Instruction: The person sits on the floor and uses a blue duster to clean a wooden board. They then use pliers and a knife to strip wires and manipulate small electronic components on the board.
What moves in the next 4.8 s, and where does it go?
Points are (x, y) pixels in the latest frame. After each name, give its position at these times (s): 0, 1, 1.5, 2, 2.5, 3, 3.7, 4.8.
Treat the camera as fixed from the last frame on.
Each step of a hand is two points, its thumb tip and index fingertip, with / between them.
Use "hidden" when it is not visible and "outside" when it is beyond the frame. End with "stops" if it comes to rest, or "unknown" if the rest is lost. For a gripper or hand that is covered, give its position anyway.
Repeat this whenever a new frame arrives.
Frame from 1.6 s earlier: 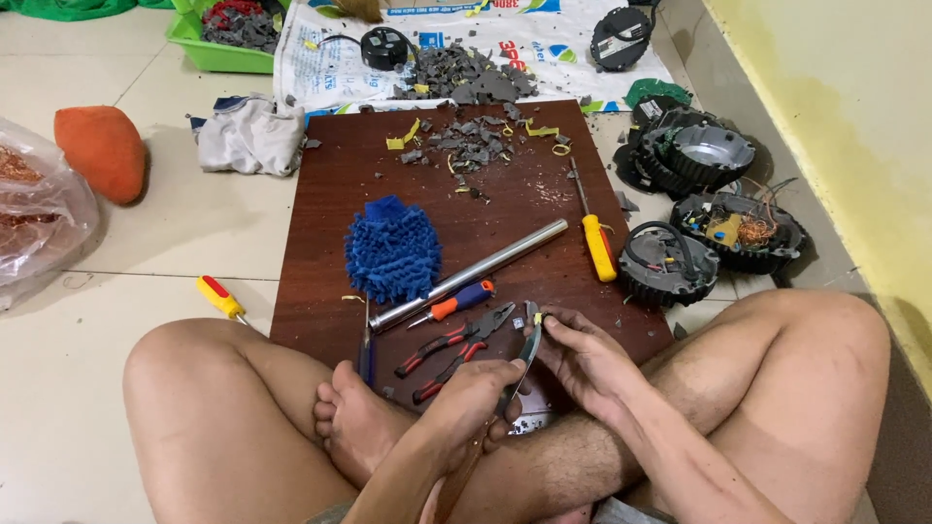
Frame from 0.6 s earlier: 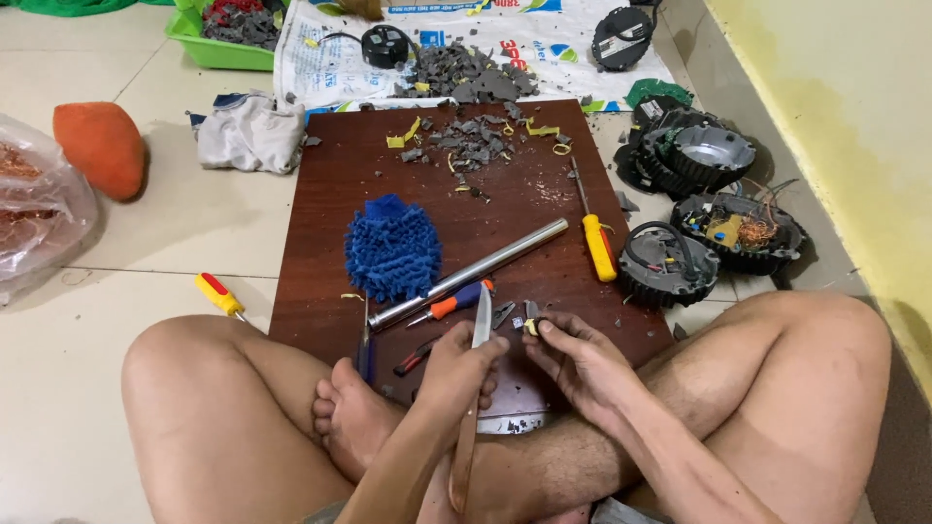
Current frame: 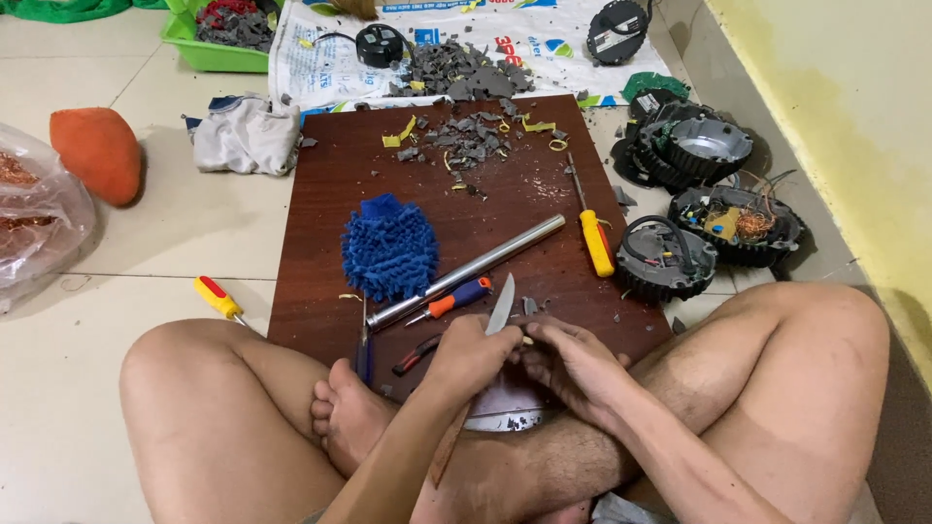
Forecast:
wooden-handled knife: (469, 381) (472, 412) (471, 410) (475, 403) (475, 398) (469, 399) (457, 388) (469, 391)
small transformer coil: (527, 339) (530, 337) (526, 330) (551, 319) (517, 344) (503, 339) (458, 331) (510, 332)
strip of yellow tape: (527, 341) (518, 348) (512, 343) (530, 336) (530, 379) (538, 354) (527, 343) (595, 245)
left hand: (518, 339)/(512, 349) (496, 354)/(504, 365) (493, 348)/(503, 359) (501, 347)/(508, 361) (526, 353)/(512, 338) (486, 332)/(501, 337) (453, 316)/(465, 322) (512, 344)/(503, 335)
right hand: (526, 325)/(516, 320) (538, 320)/(530, 344) (532, 318)/(518, 330) (560, 309)/(539, 320) (515, 317)/(513, 339) (528, 326)/(522, 329) (535, 324)/(527, 320) (525, 344)/(519, 332)

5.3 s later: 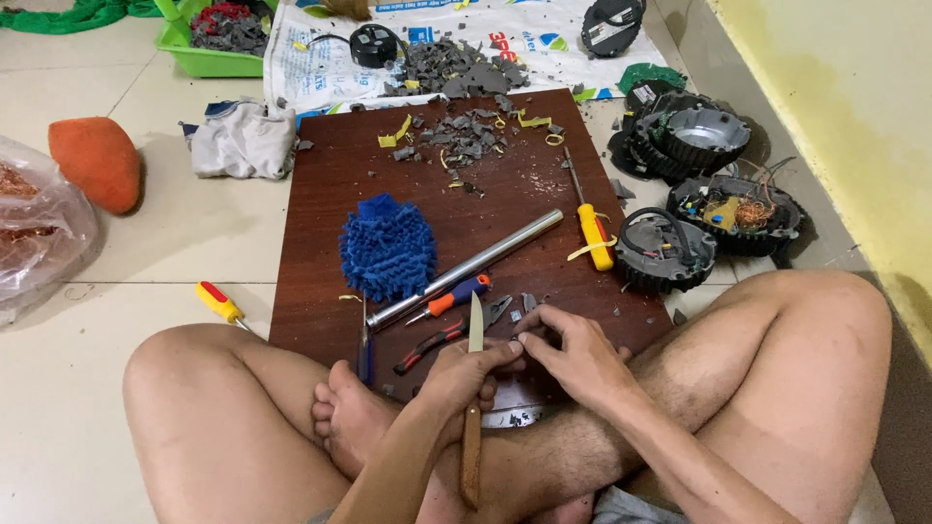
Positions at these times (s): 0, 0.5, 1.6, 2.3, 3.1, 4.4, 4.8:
wooden-handled knife: (473, 399) (473, 397) (472, 399) (470, 404) (524, 410) stops
small transformer coil: (515, 339) (512, 339) (509, 335) (527, 309) (561, 299) stops
left hand: (519, 348)/(510, 351) (516, 350)/(504, 342) (503, 345)/(506, 340) (459, 314)/(496, 347) (552, 326)/(557, 332) stops
right hand: (528, 344)/(520, 337) (522, 339)/(519, 342) (522, 342)/(517, 334) (539, 323)/(529, 306) (574, 301)/(569, 292) (576, 303)/(562, 285) (573, 302)/(561, 285)

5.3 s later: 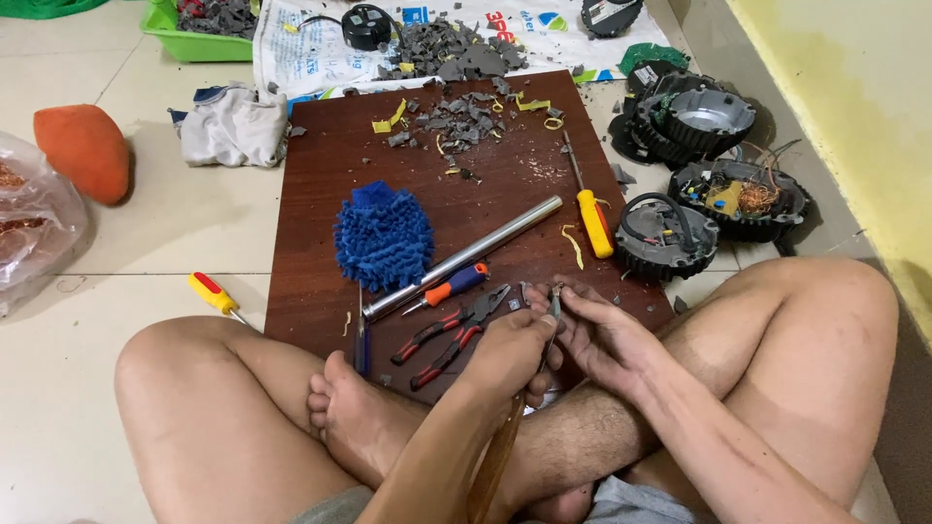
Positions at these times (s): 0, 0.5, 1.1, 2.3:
wooden-handled knife: (518, 399) (507, 398) (495, 357) (471, 393)
small transformer coil: (556, 291) (546, 300) (536, 301) (532, 301)
left hand: (542, 315)/(555, 323) (529, 313)/(543, 319) (538, 320)/(531, 306) (503, 308)/(518, 343)
right hand: (567, 290)/(559, 278) (557, 302)/(546, 284) (544, 301)/(535, 287) (544, 302)/(535, 288)

